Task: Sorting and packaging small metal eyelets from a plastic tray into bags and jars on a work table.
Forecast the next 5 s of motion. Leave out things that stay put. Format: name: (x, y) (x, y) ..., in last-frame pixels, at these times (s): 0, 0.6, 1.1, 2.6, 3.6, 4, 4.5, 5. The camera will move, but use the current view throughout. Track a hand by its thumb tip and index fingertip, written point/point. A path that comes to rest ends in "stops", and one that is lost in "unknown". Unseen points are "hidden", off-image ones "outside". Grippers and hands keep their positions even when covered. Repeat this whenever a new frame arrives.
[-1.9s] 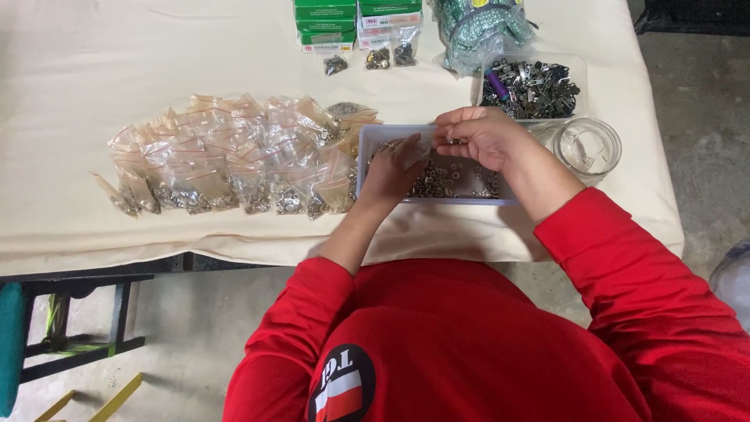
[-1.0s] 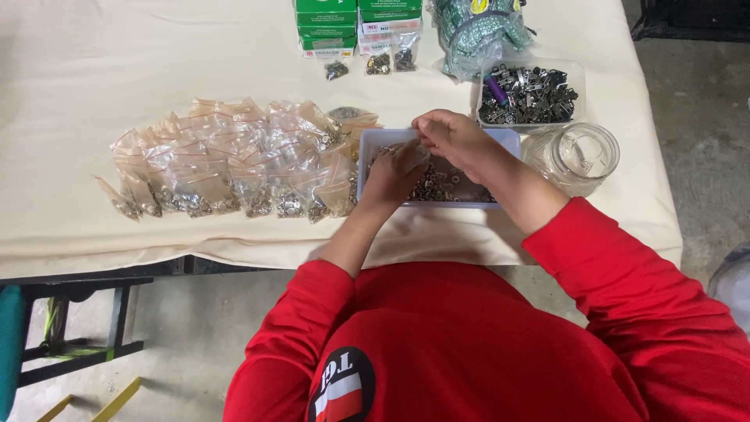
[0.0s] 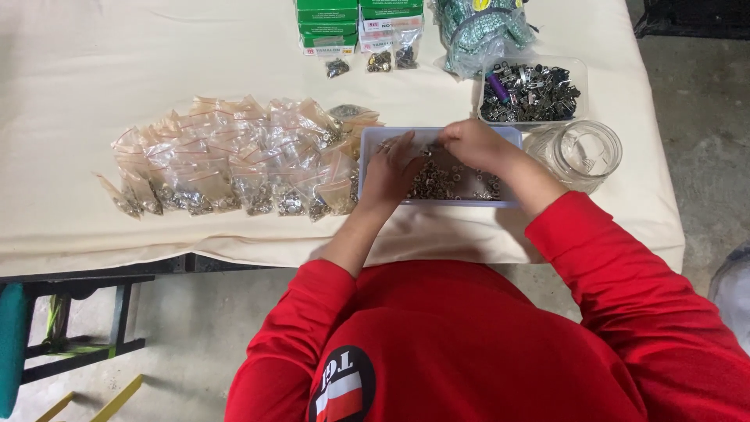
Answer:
handful of metal eyelets: hidden hidden (463, 150) (452, 140) hidden hidden hidden hidden
handful of metal eyelets: hidden hidden hidden hidden hidden (453, 161) (462, 151) (435, 148)
right hand: (441, 148)/(433, 146) (433, 182)/(434, 171) (465, 151)/(461, 142) (453, 141)/(437, 130) (431, 189)/(431, 182) (449, 174)/(442, 165) (464, 152)/(455, 141) (432, 146)/(426, 137)

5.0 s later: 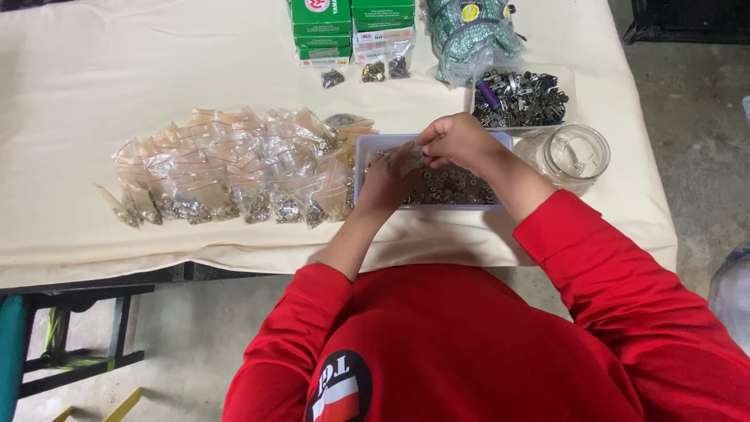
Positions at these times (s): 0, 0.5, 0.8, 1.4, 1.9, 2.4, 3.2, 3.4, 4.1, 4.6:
small clear zip bag: (407, 161) (409, 159) (408, 160) (409, 158) (409, 160) (409, 158) (417, 160) (413, 177) (286, 200) (316, 121)
left hand: (424, 172)/(416, 141) (421, 168)/(415, 137) (425, 172)/(422, 138) (421, 167)/(415, 138) (421, 169)/(415, 138) (419, 170)/(414, 132) (434, 191)/(438, 182) (420, 206)/(425, 196) (279, 205)/(299, 189) (305, 114)/(312, 108)
right hand: (425, 151)/(419, 142) (433, 148)/(426, 137) (430, 153)/(415, 145) (433, 150)/(420, 139) (442, 146)/(427, 136) (442, 153)/(418, 150) (421, 147)/(420, 115) (420, 170)/(420, 160) (458, 220)/(448, 210) (494, 217)/(485, 206)

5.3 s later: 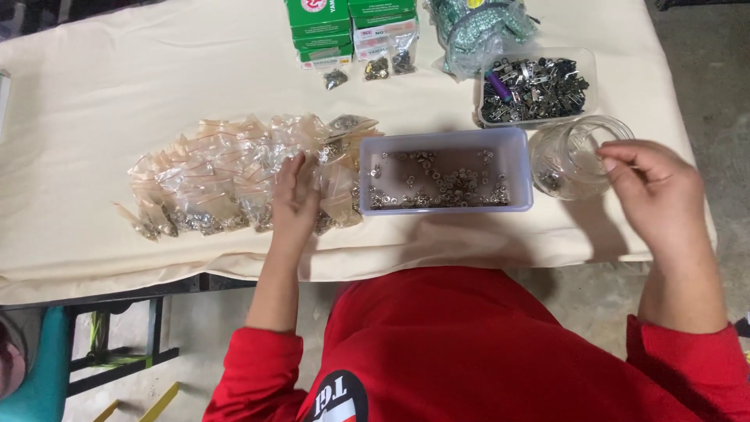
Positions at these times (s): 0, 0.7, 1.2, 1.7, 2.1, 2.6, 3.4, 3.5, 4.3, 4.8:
small clear zip bag: hidden hidden (580, 154) (613, 124) (425, 228) (417, 237) (405, 239) (407, 240) (399, 255) (395, 278)
left hand: (318, 187)/(299, 153) (368, 244)/(344, 215) (368, 244)/(347, 216) (367, 239)/(339, 214) (422, 238)/(415, 207) (401, 234)/(398, 231) (410, 244)/(391, 242) (411, 245)/(392, 243) (408, 255)/(405, 266) (412, 288)/(426, 263)
right hand: (608, 164)/(603, 151) (570, 184)/(567, 168) (581, 159)/(599, 161) (642, 118)/(645, 114) (441, 220)/(438, 218) (438, 232)/(435, 204) (417, 244)/(409, 233) (419, 246)/(412, 235) (411, 266)/(396, 254) (417, 281)/(392, 276)

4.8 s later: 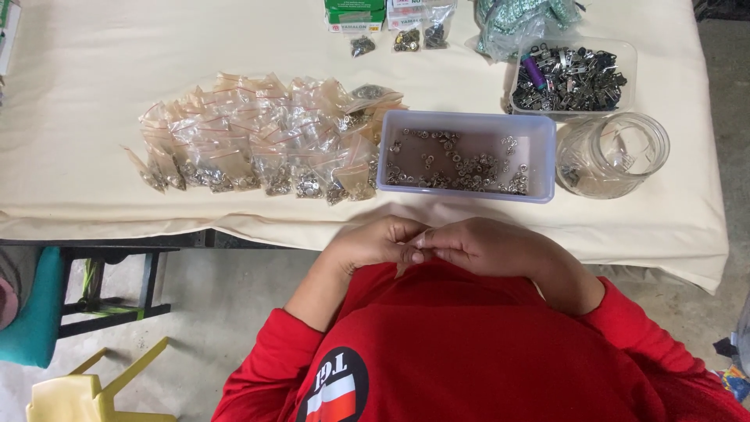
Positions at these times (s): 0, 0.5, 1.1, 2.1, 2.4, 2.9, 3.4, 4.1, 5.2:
small clear zip bag: (411, 250) (402, 225) (410, 253) (401, 146) (423, 143) (425, 148) (437, 149) stops
handful of metal eyelets: hidden hidden hidden (444, 170) (449, 167) (478, 145) (476, 138) (459, 132) (462, 129)
left hand: (426, 262)/(441, 240) (412, 241)/(420, 223) (410, 276)/(422, 246) (412, 160)/(403, 126) (435, 155)/(427, 121) (434, 161)/(426, 129) (445, 163)/(437, 133) (442, 157)/(432, 131) (444, 156)/(434, 131)
right hand: (436, 253)/(410, 246) (429, 229)/(403, 222) (394, 177)/(391, 172) (445, 183)/(447, 170) (447, 184)/(447, 169) (478, 138)/(477, 129) (474, 139)/(473, 130) (456, 132)/(446, 122) (464, 137)/(447, 124)

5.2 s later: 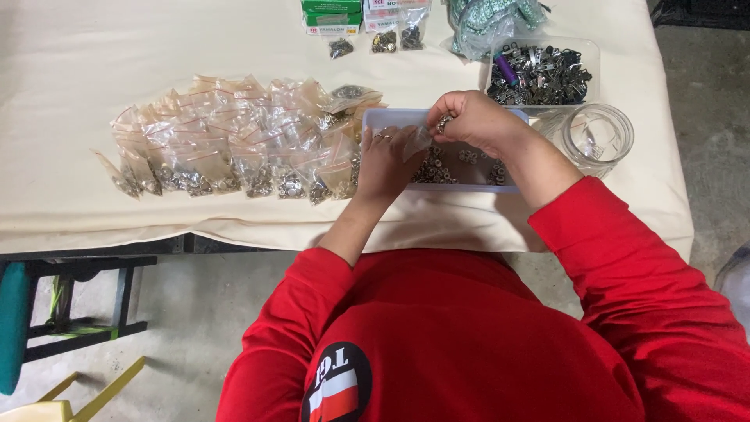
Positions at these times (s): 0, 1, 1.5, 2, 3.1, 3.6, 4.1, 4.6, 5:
right hand: (445, 133)/(428, 120) (434, 137)/(425, 124) (437, 134)/(430, 120) (439, 135)/(428, 124) (437, 126)/(431, 116) (434, 131)/(423, 122) (433, 130)/(410, 132) (418, 96)/(400, 93) (443, 97)/(395, 92)

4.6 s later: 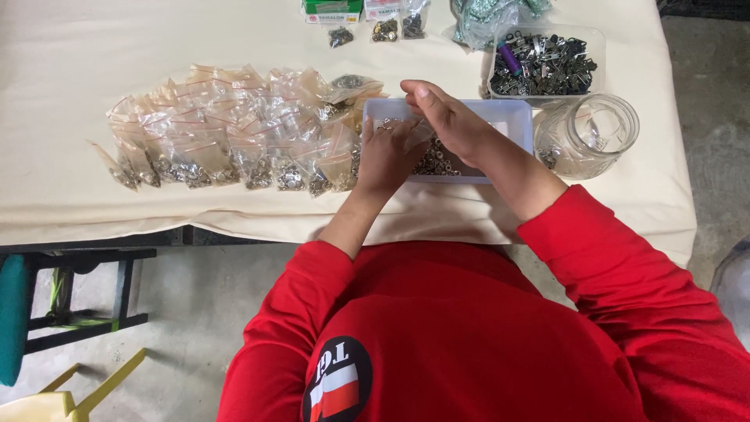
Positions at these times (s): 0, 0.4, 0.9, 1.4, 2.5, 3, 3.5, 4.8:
handful of metal eyelets: hidden hidden hidden hidden (466, 126) (438, 124) stops
right hand: (420, 86)/(401, 84) (447, 87)/(396, 82) (448, 169)/(419, 156) (446, 156)/(439, 157) (465, 127)/(459, 116) (435, 124)/(426, 116) (439, 121)/(430, 111) (439, 117)/(432, 109)

